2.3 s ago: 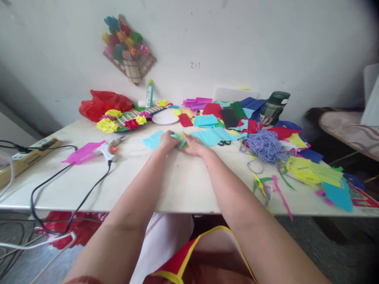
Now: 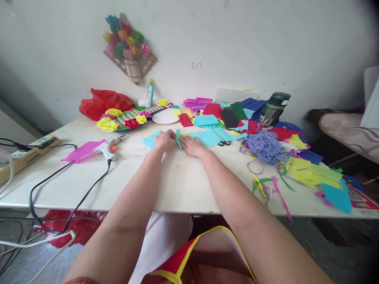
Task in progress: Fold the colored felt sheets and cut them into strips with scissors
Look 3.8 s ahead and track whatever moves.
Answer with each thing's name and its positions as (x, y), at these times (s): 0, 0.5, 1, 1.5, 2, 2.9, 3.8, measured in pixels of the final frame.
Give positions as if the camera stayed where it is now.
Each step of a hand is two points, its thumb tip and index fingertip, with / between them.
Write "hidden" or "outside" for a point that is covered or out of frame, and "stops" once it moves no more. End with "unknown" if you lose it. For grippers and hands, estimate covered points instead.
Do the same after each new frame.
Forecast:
left hand: (176, 141)/(176, 137) (181, 140)/(180, 135) (182, 139)/(182, 136) (181, 141)/(178, 135) (181, 142)/(177, 142) (183, 138)/(181, 135) (182, 135)/(183, 130)
right hand: (181, 144)/(179, 139) (182, 144)/(180, 138) (182, 144)/(182, 136) (182, 143)/(181, 137) (182, 142)/(181, 137) (196, 138)/(192, 130) (213, 133)/(213, 130)

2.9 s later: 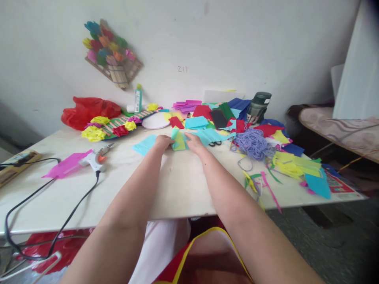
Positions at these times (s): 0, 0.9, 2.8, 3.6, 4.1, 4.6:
right hand: (188, 140)/(183, 133) (204, 135)/(204, 131) (174, 143)/(173, 141) (176, 142)/(175, 142) (176, 141)/(177, 141) (177, 142)/(175, 143)

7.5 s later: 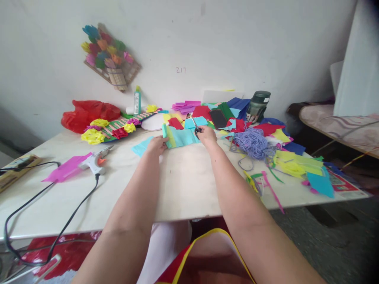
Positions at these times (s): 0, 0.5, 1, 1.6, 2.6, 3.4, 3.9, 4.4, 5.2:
black-handled scissors: (196, 128) (192, 136) (194, 137) (195, 129) (191, 145) (188, 145) (187, 142) stops
left hand: (169, 139)/(169, 135) (168, 141)/(165, 137) (172, 141)/(169, 137) (172, 140)/(171, 136) (165, 136)/(161, 132) (167, 136)/(166, 132) (168, 136)/(166, 133) unknown
right hand: (195, 132)/(196, 128) (194, 139)/(193, 135) (197, 138)/(197, 135) (197, 134)/(198, 129) (189, 147)/(192, 151) (183, 143)/(187, 147) (181, 141)/(185, 146) stops

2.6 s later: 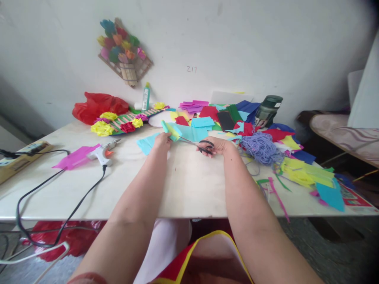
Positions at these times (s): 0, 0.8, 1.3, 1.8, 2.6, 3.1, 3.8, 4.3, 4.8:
right hand: (195, 146)/(197, 151) (189, 141)/(193, 147) (188, 140)/(191, 145) stops

